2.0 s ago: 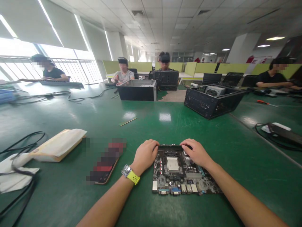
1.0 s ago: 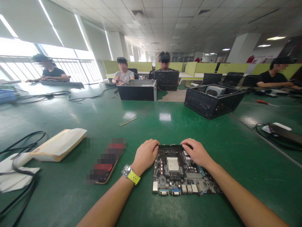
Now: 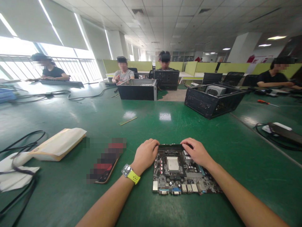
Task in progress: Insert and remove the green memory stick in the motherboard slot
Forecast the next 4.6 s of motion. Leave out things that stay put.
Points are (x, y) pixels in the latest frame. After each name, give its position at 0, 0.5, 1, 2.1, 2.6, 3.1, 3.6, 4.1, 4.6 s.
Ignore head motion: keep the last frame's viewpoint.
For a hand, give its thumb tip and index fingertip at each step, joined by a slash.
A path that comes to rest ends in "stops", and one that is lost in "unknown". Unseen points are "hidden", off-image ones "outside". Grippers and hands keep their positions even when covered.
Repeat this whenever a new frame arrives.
black motherboard: (183, 170) (183, 170) (183, 169) (242, 140) (233, 138) stops
green memory stick: (128, 121) (128, 121) (128, 121) (128, 121) (128, 121) (128, 121) (128, 121) (128, 122) (139, 129)
left hand: (157, 147)/(159, 147) (157, 146)/(159, 147) (158, 147)/(160, 147) (156, 143)/(156, 142) (156, 145)/(157, 142) (157, 146)/(158, 144) (156, 150)/(155, 153) (154, 150)/(153, 154) (162, 148)/(162, 140)
right hand: (184, 145)/(181, 145) (184, 145)/(181, 146) (183, 145)/(179, 143) (211, 129)/(212, 129) (210, 101)/(214, 98) unknown

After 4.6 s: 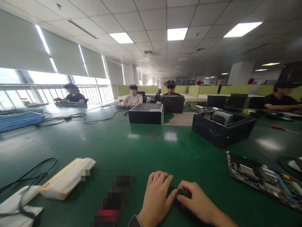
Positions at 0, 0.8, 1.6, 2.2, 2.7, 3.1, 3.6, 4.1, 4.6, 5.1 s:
green memory stick: (149, 161) (190, 196) (191, 197) (191, 199) (194, 206) (194, 201) (192, 204) (192, 204) (192, 203) (190, 193)
left hand: (175, 190)/(175, 179) (181, 196)/(187, 195) (187, 203)/(190, 203) (188, 206)/(192, 206) (184, 203)/(191, 205) (187, 208)/(193, 203) (189, 205)/(185, 202) (189, 204)/(186, 202) (187, 205)/(186, 202) (159, 174)/(156, 178)
right hand: (178, 194)/(179, 196) (197, 207)/(194, 200) (199, 200)/(198, 206) (196, 204)/(198, 207) (199, 197)/(194, 193) (196, 206)/(198, 210) (196, 209)/(193, 211) (196, 210)/(194, 211) (195, 208)/(194, 210) (199, 200)/(198, 204)

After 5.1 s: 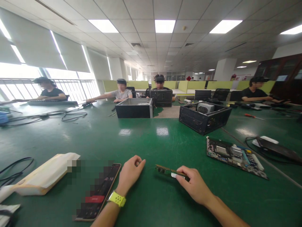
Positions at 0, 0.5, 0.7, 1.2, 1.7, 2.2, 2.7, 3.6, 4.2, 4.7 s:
black motherboard: (230, 155) (230, 155) (230, 155) (230, 155) (230, 155) (230, 155) (230, 155) (232, 157) (186, 191) (185, 197)
green memory stick: (171, 172) (172, 170) (172, 172) (171, 172) (172, 173) (171, 174) (170, 174) (157, 160) (160, 164) (160, 164)
smartphone with red and black screen: (100, 191) (98, 190) (98, 191) (86, 183) (84, 183) (82, 179) (81, 179) (77, 185) stops
left hand: (145, 161)/(142, 164) (139, 164)/(131, 177) (138, 167)/(130, 180) (125, 165)/(118, 178) (98, 169)/(94, 153) (97, 164)/(92, 153) (106, 163)/(99, 152) (156, 165)/(156, 167) (158, 167)/(157, 168) (159, 169)/(161, 167)
right hand: (178, 176)/(178, 180) (178, 174)/(178, 179) (178, 175)/(179, 179) (178, 176)/(178, 179) (178, 176)/(178, 180) (178, 176)/(178, 180) (178, 177)/(178, 180) (210, 159)/(210, 154) (180, 172)/(178, 163) (182, 169)/(179, 172)

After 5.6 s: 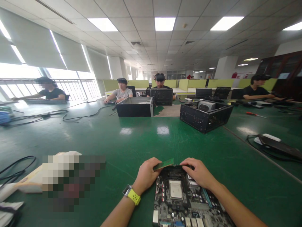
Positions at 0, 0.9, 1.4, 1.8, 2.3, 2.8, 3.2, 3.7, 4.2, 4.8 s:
black motherboard: (187, 196) (187, 196) (187, 196) (186, 195) (187, 196) (187, 195) (206, 171) (223, 156) stops
green memory stick: (162, 165) (163, 165) (162, 164) (162, 164) (161, 164) (152, 155) (153, 157) (160, 160) (171, 169) (173, 170)
left hand: (162, 167)/(163, 168) (160, 168)/(164, 169) (160, 167)/(162, 169) (160, 168)/(163, 169) (162, 165)/(162, 166) (152, 158)/(152, 160) (152, 160)/(152, 162) (156, 166)/(156, 160) (164, 173)/(167, 167) (163, 173)/(164, 171)
right hand: (184, 166)/(180, 167) (185, 166)/(182, 168) (185, 167)/(181, 168) (185, 167)/(181, 168) (185, 166)/(180, 164) outside/(152, 191) (180, 176)/(179, 168) (197, 159)/(199, 152) (181, 173)/(178, 161) (183, 170)/(182, 172)

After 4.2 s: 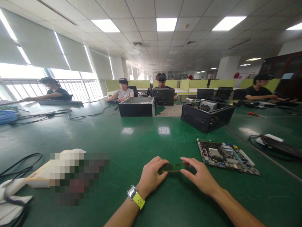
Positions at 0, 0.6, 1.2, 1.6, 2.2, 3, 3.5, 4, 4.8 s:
black motherboard: (224, 155) (224, 155) (225, 155) (201, 183) (195, 195) (196, 194) (214, 163) (224, 152) (192, 195)
green memory stick: (174, 167) (175, 168) (154, 159) (159, 165) (164, 169) (160, 163) (158, 163) (159, 164) (163, 169)
left hand: (166, 171)/(170, 165) (165, 171)/(166, 169) (156, 159)/(157, 160) (160, 166)/(162, 160) (165, 172)/(166, 169) (164, 165)/(164, 162) (161, 164)/(161, 162) (163, 166)/(163, 163) (162, 172)/(164, 169)
right hand: (183, 171)/(180, 160) (185, 168)/(184, 171) (204, 159)/(206, 160) (191, 206)/(182, 194) (190, 166)/(188, 166) (171, 211)/(173, 200) (191, 169)/(191, 171) (204, 160)/(207, 162) (191, 167)/(189, 169)

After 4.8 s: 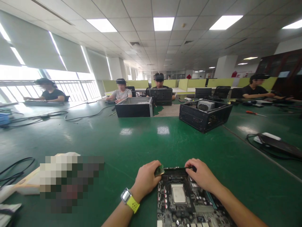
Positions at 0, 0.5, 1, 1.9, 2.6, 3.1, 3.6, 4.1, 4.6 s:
black motherboard: (189, 199) (189, 198) (189, 197) (218, 161) (182, 200) stops
green memory stick: (159, 171) (156, 168) (154, 166) (155, 167) (155, 168) (154, 171) (152, 171) (151, 170) (147, 162)
left hand: (159, 174)/(160, 172) (157, 171)/(159, 169) (154, 167)/(154, 169) (156, 168)/(155, 170) (155, 171)/(158, 169) (154, 173)/(157, 173) (152, 175)/(157, 174) (154, 172)/(157, 170) (151, 161)/(151, 162)
right hand: (188, 169)/(186, 171) (175, 188)/(177, 186) outside/(159, 225) (193, 172)/(197, 173) (182, 169)/(179, 170) (180, 168)/(175, 169) (181, 170)/(174, 169) (180, 170)/(174, 169) (153, 222)/(156, 210)

